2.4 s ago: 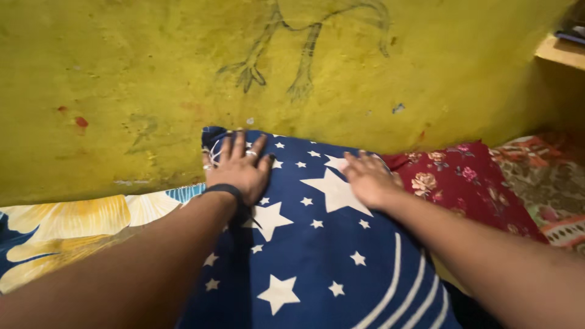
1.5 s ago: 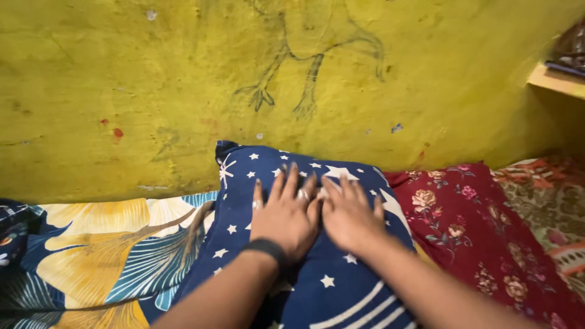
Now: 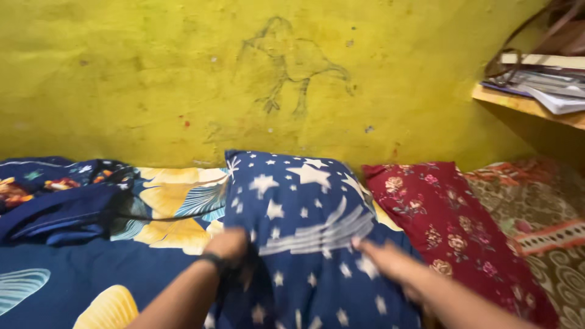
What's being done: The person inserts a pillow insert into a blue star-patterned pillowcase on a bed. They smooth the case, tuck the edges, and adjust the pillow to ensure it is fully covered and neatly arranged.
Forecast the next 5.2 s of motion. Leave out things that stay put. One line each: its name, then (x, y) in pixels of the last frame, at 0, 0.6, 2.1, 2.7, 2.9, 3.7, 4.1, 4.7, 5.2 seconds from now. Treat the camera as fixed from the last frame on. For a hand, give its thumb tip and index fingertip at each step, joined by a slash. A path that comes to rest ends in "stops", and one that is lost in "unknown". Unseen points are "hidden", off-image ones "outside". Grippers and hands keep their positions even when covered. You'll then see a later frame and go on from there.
blue star-patterned pillow: (311, 247) (292, 247) (292, 247) (292, 247) (292, 247) (292, 247) (299, 242) (305, 222) (306, 241)
left hand: (231, 197)/(215, 205) (284, 208)/(280, 183) (270, 186)/(269, 171) (267, 211)/(261, 189) (230, 234)/(220, 207) (212, 307)/(170, 309) (210, 294)/(231, 315) (202, 262)/(203, 257) (211, 262)/(212, 265)
right hand: (353, 228)/(372, 232) (293, 210)/(291, 188) (308, 187)/(314, 175) (324, 212)/(331, 196) (371, 230)/(383, 221) (392, 281)/(416, 290) (389, 274)/(374, 300) (399, 254)/(386, 257) (399, 282)/(432, 282)

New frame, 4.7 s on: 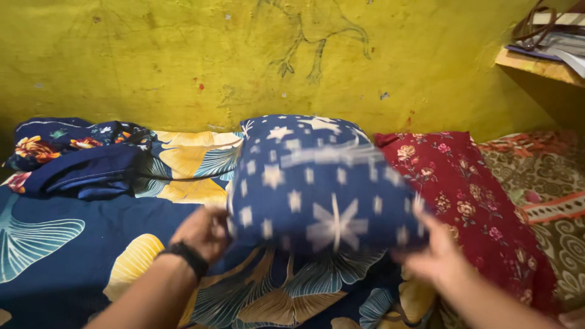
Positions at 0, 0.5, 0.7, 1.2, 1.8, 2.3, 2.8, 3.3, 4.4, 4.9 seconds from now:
blue star-patterned pillow: (322, 183) (321, 201) (310, 154) stops
navy floral pillowcase: (80, 160) (80, 160) (80, 160) (80, 160) (126, 153) (225, 73) (231, 53) (201, 47) (183, 34) (211, 55)
left hand: (226, 209)/(226, 205) (233, 211)/(234, 214) (233, 184)/(232, 186) (155, 148)/(148, 146) (114, 78)/(137, 89) (119, 6)/(146, 31) outside outside outside (130, 37)/outside
right hand: (413, 211)/(399, 216) (410, 239)/(443, 242) (369, 196)/(385, 185) (246, 160)/(260, 146) (159, 92)/(169, 99) outside outside outside outside outside

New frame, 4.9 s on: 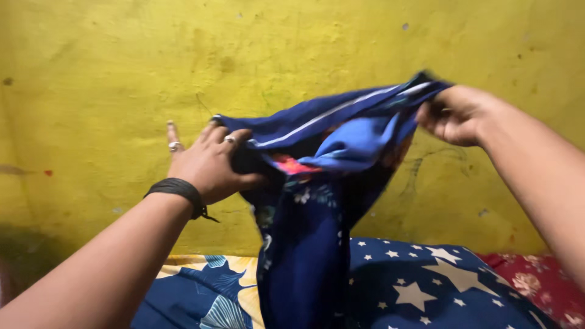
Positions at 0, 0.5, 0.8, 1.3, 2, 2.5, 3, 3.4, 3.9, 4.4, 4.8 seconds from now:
navy floral pillowcase: (315, 183) (301, 184) (294, 153) (365, 141) (391, 300) (383, 319) (380, 196) (364, 174) (328, 179) (339, 258) (346, 284)
left hand: (249, 179)/(240, 128) (215, 116)/(216, 123) (200, 49)/(206, 54) (266, 46)/(294, 64) (371, 307)/(365, 319) outside (316, 140)/(325, 143) (311, 69)/(319, 79) (283, 139)/(279, 147) (374, 267)/(368, 280) (392, 310)/(387, 286)
right hand: (425, 100)/(422, 105) (424, 101)/(412, 114) (411, 99)/(398, 112) (391, 41)/(379, 39) (358, 276)/(350, 277) outside/(434, 299) (464, 146)/(448, 132) (424, 136)/(416, 102) (412, 147)/(399, 124) (412, 285)/(412, 253) (423, 299)/(438, 273)

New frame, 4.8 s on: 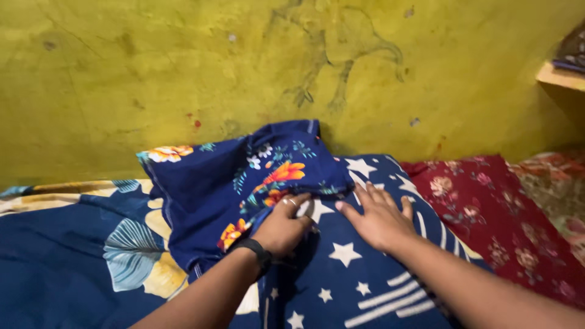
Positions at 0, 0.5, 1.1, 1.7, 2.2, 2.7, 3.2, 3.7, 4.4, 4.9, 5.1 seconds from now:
blue star-patterned pillow: (370, 270) (370, 270) (373, 274) (413, 263) (511, 207) (386, 260) (353, 256) (360, 249) (371, 247) (400, 235) (414, 228)
navy floral pillowcase: (242, 187) (242, 187) (242, 187) (242, 187) (242, 187) (242, 187) (242, 187) (242, 187) (219, 204) (246, 197) (254, 178)
left hand: (308, 217)/(308, 196) (328, 237)/(300, 208) (328, 257)/(280, 232) (331, 249)/(291, 227) (381, 202)/(370, 196) (297, 233)/(307, 242) (264, 245)/(266, 260) (287, 201)/(287, 211) (199, 275)/(195, 273) (219, 200)/(226, 199) (224, 141)/(235, 139)
right hand: (338, 205)/(358, 181) (337, 209)/(364, 185) (377, 212)/(417, 215) (414, 185)/(439, 189) (525, 76)/outside (424, 206)/(437, 196) (354, 216)/(346, 192) (301, 236)/(320, 159) (289, 250)/(292, 186) (361, 172)/(377, 141) (388, 159)/(398, 136)

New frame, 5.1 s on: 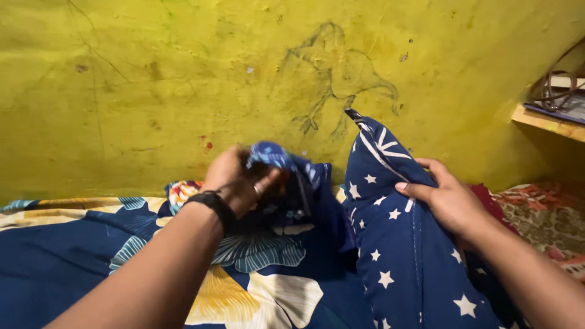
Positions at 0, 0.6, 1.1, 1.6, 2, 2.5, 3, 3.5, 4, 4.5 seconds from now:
blue star-patterned pillow: (425, 251) (399, 264) (388, 288) (366, 282) (390, 273) (372, 283) (354, 274) (336, 281) (335, 287) (336, 289)
navy floral pillowcase: (279, 196) (249, 254) (243, 208) (227, 212) (227, 212) (227, 212) (227, 212) (235, 214) (244, 216) (240, 218)
left hand: (245, 159)/(256, 158) (211, 253)/(202, 242) (258, 223)/(277, 232) (266, 257)/(262, 274) (267, 206)/(275, 220) (234, 227)/(251, 255) (211, 226)/(234, 236) (238, 259)/(235, 272) (238, 274)/(241, 271) (232, 278)/(228, 278)
right hand: (400, 187)/(407, 166) (363, 205)/(375, 178) (317, 274)/(317, 236) (377, 235)/(400, 223) (413, 206)/(432, 209) (408, 245)/(421, 249) (387, 199)/(410, 207) (337, 233)/(345, 198) (357, 225)/(361, 227) (366, 224)/(365, 229)

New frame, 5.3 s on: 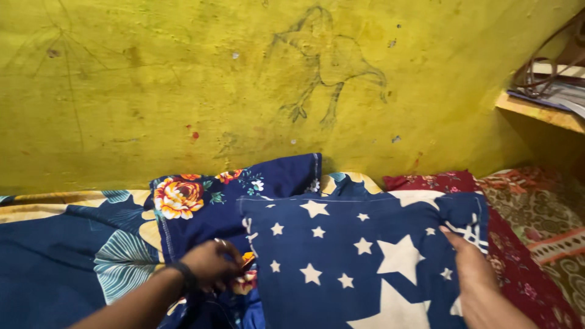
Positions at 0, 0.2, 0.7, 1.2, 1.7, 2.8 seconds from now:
blue star-patterned pillow: (366, 270) (363, 270) (370, 260) (350, 234) (337, 233) (296, 268)
navy floral pillowcase: (219, 224) (221, 225) (224, 257) (194, 274) (200, 287) (209, 243)
left hand: (238, 266)/(238, 261) (253, 273)/(249, 247) (250, 231)/(239, 225) (260, 145)/(252, 160) (283, 105)/(286, 113) (296, 143)/(292, 152)
right hand: (442, 228)/(436, 240) (442, 230)/(433, 242) (461, 202)/(459, 203) (443, 138)/(436, 132) (401, 97)/(384, 100) (248, 213)/(278, 204)

